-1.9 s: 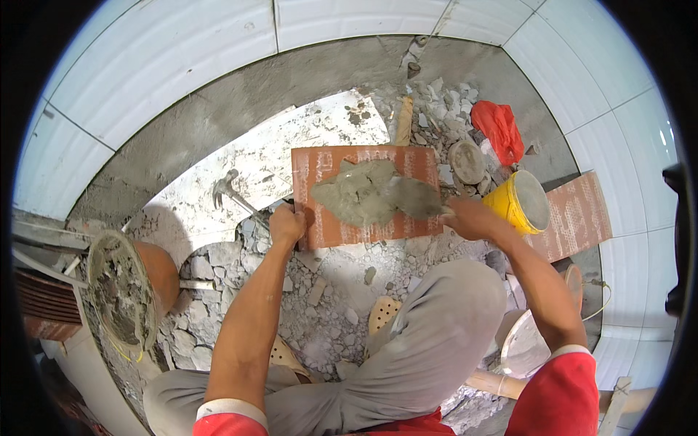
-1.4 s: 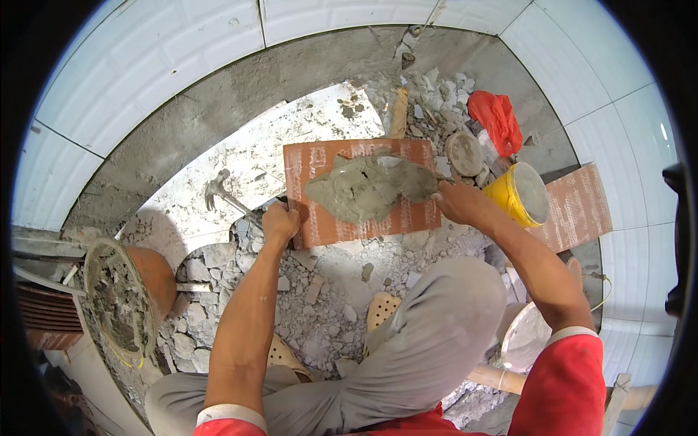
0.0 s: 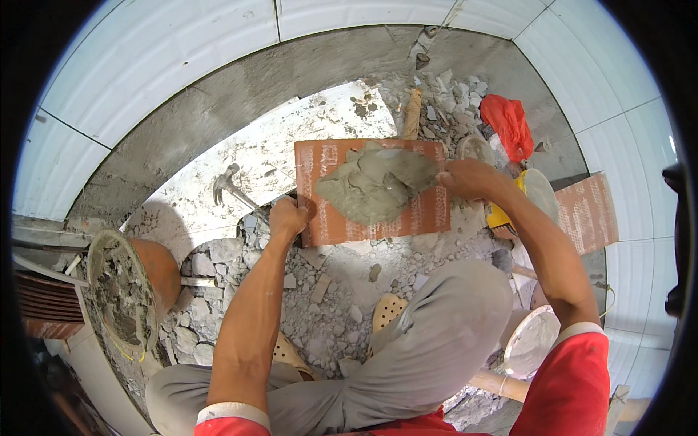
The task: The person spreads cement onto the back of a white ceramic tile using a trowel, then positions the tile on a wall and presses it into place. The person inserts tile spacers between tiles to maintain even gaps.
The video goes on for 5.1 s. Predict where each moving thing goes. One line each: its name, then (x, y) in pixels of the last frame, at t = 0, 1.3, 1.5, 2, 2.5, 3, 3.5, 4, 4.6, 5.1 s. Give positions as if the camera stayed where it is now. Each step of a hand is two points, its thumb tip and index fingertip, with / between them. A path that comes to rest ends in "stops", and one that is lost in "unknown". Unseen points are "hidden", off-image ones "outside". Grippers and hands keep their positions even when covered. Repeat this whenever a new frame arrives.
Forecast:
steel trowel with wooden handle: (428, 172) (450, 197) (452, 202) (446, 224) (408, 178) (386, 180) (376, 175) (397, 177) (423, 182) (392, 204)
right hand: (444, 181)/(453, 185) (454, 204)/(462, 207) (460, 207)/(462, 217) (459, 233)/(461, 238) (419, 190)/(423, 175) (394, 185)/(400, 183) (382, 182)/(392, 177) (405, 185)/(415, 180) (432, 173)/(443, 194) (402, 209)/(417, 223)

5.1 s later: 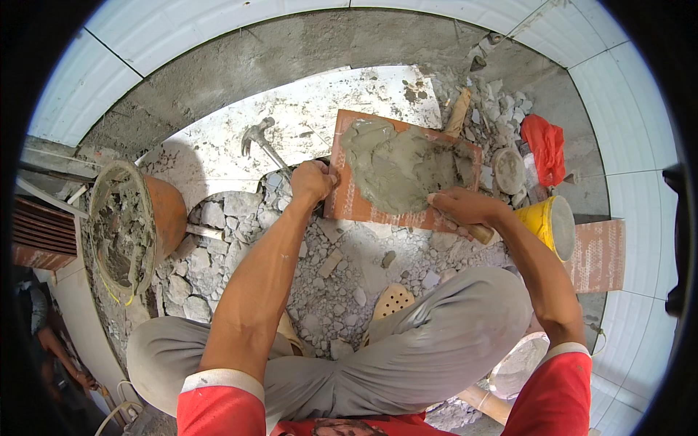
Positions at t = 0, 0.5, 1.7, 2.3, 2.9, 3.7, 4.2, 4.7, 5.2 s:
steel trowel with wooden handle: (423, 194) (426, 173) (420, 193) (407, 214) (452, 216) (457, 240) (479, 240) (459, 229) (473, 232)
left hand: (334, 179)/(328, 179) (336, 178)/(332, 177) (333, 177)/(330, 176) (331, 177)/(328, 175) (328, 176)/(327, 176) (324, 174)/(322, 174) stops
right hand: (433, 201)/(443, 219) (438, 171)/(451, 190) (426, 195)/(441, 213) (421, 218)/(432, 219) (464, 227)/(474, 219) (457, 261)/(466, 258) (485, 258)/(492, 258) (467, 242)/(474, 245) (479, 247)/(485, 250)

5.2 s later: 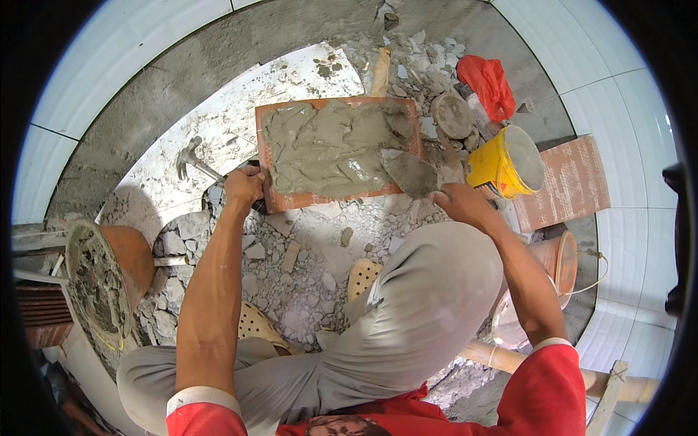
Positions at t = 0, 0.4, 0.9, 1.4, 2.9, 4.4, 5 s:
steel trowel with wooden handle: (428, 186) (404, 179) (397, 154) (392, 164) (368, 129) (354, 164) (343, 178)
right hand: (437, 199)/(446, 201) (420, 193)/(430, 182) (408, 165)/(421, 162) (404, 180)/(412, 192) (374, 124)/(384, 145) (365, 177)/(378, 178) (358, 181)/(377, 193)

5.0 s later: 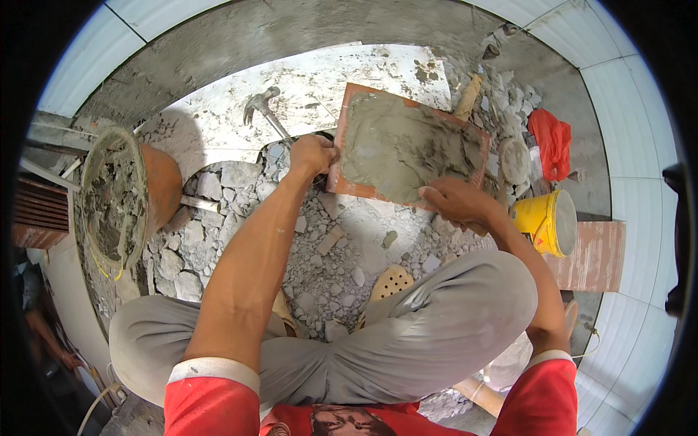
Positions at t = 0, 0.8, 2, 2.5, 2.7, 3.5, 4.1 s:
steel trowel with wooden handle: (412, 184) (457, 200) (488, 225) (504, 193) (486, 183) (503, 217) (475, 229)
left hand: (334, 153)/(329, 151) (329, 149)/(327, 149) (322, 148)/(320, 147) stops
right hand: (427, 193)/(438, 209) (464, 217)/(474, 221) (500, 229)/(501, 243) (515, 201)/(519, 211) (502, 189)/(509, 206) (509, 229)/(516, 228) (478, 242)/(484, 244)

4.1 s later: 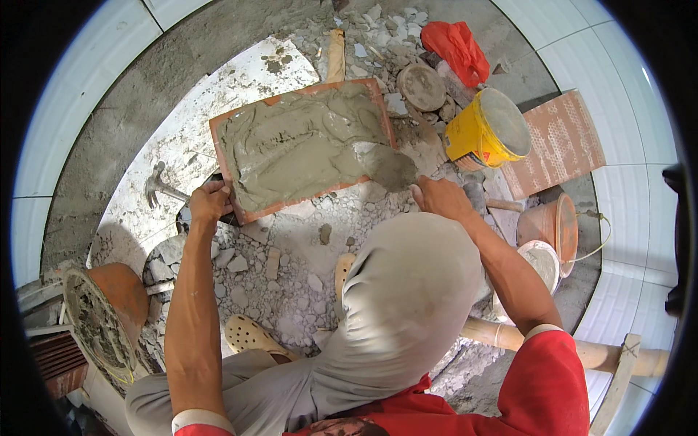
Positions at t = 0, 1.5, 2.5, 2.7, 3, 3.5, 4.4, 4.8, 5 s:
steel trowel with wooden handle: (407, 179) (404, 137) (413, 118) (387, 148) (357, 167) (357, 140) (322, 169) (348, 143) (381, 159)
right hand: (415, 191)/(426, 188) (416, 139)/(427, 154) (421, 115)/(431, 134) (394, 137)/(403, 158) (370, 175)/(384, 171) (367, 150)/(380, 154) (335, 174)/(347, 165) (361, 155)/(372, 155) (397, 167)/(408, 169)

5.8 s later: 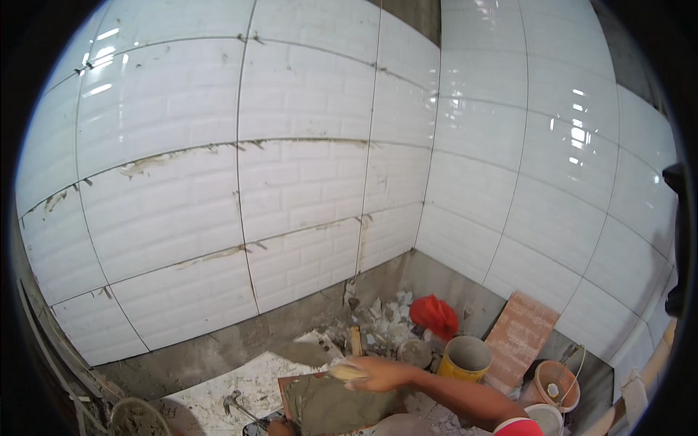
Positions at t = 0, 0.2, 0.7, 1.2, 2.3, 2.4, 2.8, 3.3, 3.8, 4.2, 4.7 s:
white ceramic tile with cement-covered terracotta back: (340, 405) (347, 405) (349, 402) (337, 399) (345, 406) (347, 405) (353, 319) (472, 1) (443, 19) (431, 3) outside
steel trowel with wooden handle: (325, 364) (255, 370) (155, 414) (170, 434) (161, 431) (161, 431) hidden hidden hidden hidden hidden
left hand: (292, 421)/(288, 423) (296, 421)/(295, 421) (306, 417)/(304, 417) (297, 424)/(300, 421) (280, 414)/(283, 411) (276, 411)/(279, 410) (189, 262)/(198, 282) outside outside outside outside
right hand: (348, 386)/(339, 368) (287, 393)/(270, 366) (186, 414)/(168, 403) (175, 416)/(163, 404) (404, 385)/(402, 387) (411, 384)/(408, 387) (501, 312)/(489, 327) (593, 98)/(569, 118) (540, 107)/(518, 115) (513, 60)/(508, 62) (485, 25)/(480, 28)

